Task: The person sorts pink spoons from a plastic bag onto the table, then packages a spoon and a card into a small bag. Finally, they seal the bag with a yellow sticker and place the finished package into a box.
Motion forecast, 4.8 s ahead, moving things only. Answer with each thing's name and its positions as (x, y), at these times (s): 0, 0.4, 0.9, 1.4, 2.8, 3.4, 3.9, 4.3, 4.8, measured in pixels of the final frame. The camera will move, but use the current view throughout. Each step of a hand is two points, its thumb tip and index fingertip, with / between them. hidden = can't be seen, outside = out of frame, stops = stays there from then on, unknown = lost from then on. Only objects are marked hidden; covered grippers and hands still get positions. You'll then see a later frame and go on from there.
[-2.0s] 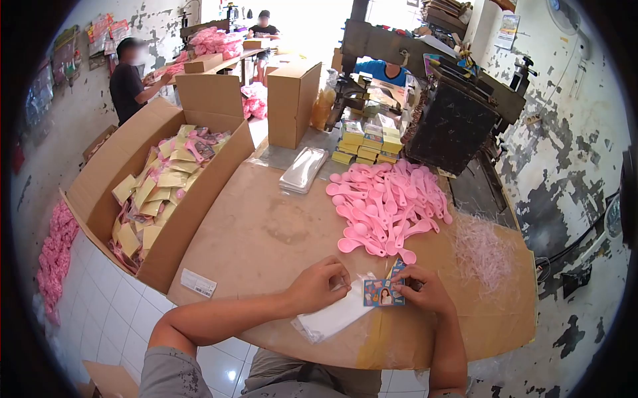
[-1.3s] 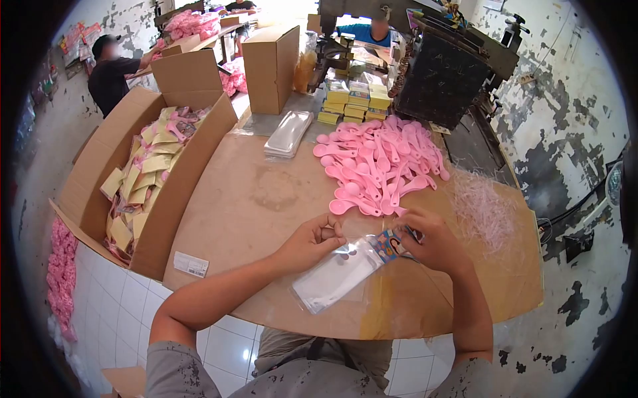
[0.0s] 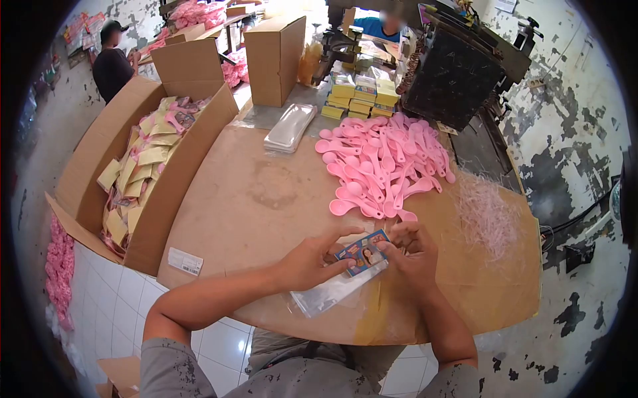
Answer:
blue picture card with yellow back: (363, 253) (331, 280) (329, 274) (327, 271) (320, 305) (335, 285) (357, 278) (352, 274) (367, 271)
small clear plastic bag: (341, 267) (331, 277) (326, 274) (325, 274) (326, 296) (339, 283) (355, 277) (351, 276) (364, 276)
pink plastic spoon: (401, 211) (402, 215) (384, 231) (371, 234) (317, 303) (335, 298) (345, 289) (343, 288) (350, 291)
left hand: (352, 264)/(359, 229) (351, 259)/(360, 236) (349, 250)/(356, 231) (349, 252)/(360, 239) (345, 265)/(354, 235) (344, 249)/(356, 228) (348, 247)/(357, 236) (343, 244)/(352, 235) (343, 245)/(352, 237)
right hand: (382, 245)/(386, 231) (404, 217)/(401, 209) (413, 208)/(412, 194) (392, 215)/(394, 199) (363, 245)/(360, 232) (491, 238)/(489, 233) (447, 245)/(447, 227) (376, 249)/(371, 239) (386, 250)/(378, 244)

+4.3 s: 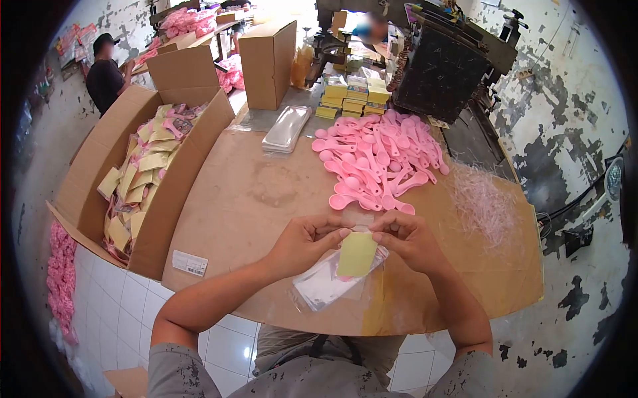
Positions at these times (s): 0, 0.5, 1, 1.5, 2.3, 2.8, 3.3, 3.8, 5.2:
blue picture card with yellow back: (357, 254) (363, 255) (363, 240) (143, 180) stops
small clear plastic bag: (355, 259) (362, 261) (361, 244) (143, 182) stops
pink plastic spoon: (348, 277) (354, 279) (360, 266) hidden hidden hidden hidden hidden hidden
blue picture card with yellow back: hidden hidden hidden (408, 236) (402, 224) (388, 214) (364, 224) (335, 242) (335, 249)
small clear plastic bag: hidden hidden hidden (342, 269) (342, 261) (326, 243) (332, 250) (329, 250) (328, 258)
left hand: (345, 234)/(353, 226) (345, 235)/(353, 228) (349, 229)/(355, 215) (294, 190)/(299, 178) (346, 230)/(346, 203) (338, 215)/(336, 190) (346, 231)/(346, 191) (340, 229)/(341, 192) (345, 239)/(351, 212)
right hand: (377, 237)/(371, 228) (386, 238)/(378, 233) (379, 247)/(373, 229) (421, 235)/(422, 218) (416, 225)/(417, 212) (404, 216)/(405, 205) (381, 212)/(373, 198) (361, 224)/(359, 214) (362, 214)/(372, 165)

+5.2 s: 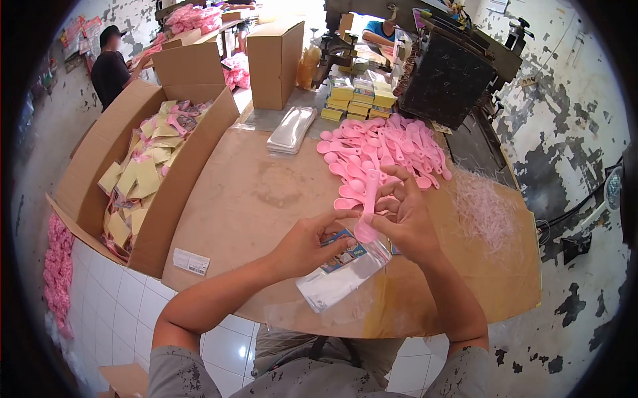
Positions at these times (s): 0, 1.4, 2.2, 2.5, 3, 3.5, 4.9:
blue picture card with yellow back: (342, 252) (345, 249) (342, 270) (342, 262) (346, 247) (356, 246) (357, 252)
small clear plastic bag: (333, 261) (343, 258) (337, 272) (337, 265) (343, 250) (354, 252) (357, 257)
pink plastic spoon: (369, 209) (351, 262) (325, 289) (324, 279) (337, 267) (346, 270) (354, 279)
left hand: (351, 242)/(357, 215) (350, 241)/(358, 204) (344, 243)/(352, 208) (341, 239)/(350, 209) (338, 220)/(343, 198) (346, 222)/(351, 198) (344, 233)/(353, 222)
right hand: (369, 217)/(379, 169) (376, 233)/(371, 226) (361, 225)/(359, 209) (401, 191)/(404, 188) (503, 209)/(504, 192) (372, 239)/(367, 216) (377, 234)/(372, 219)

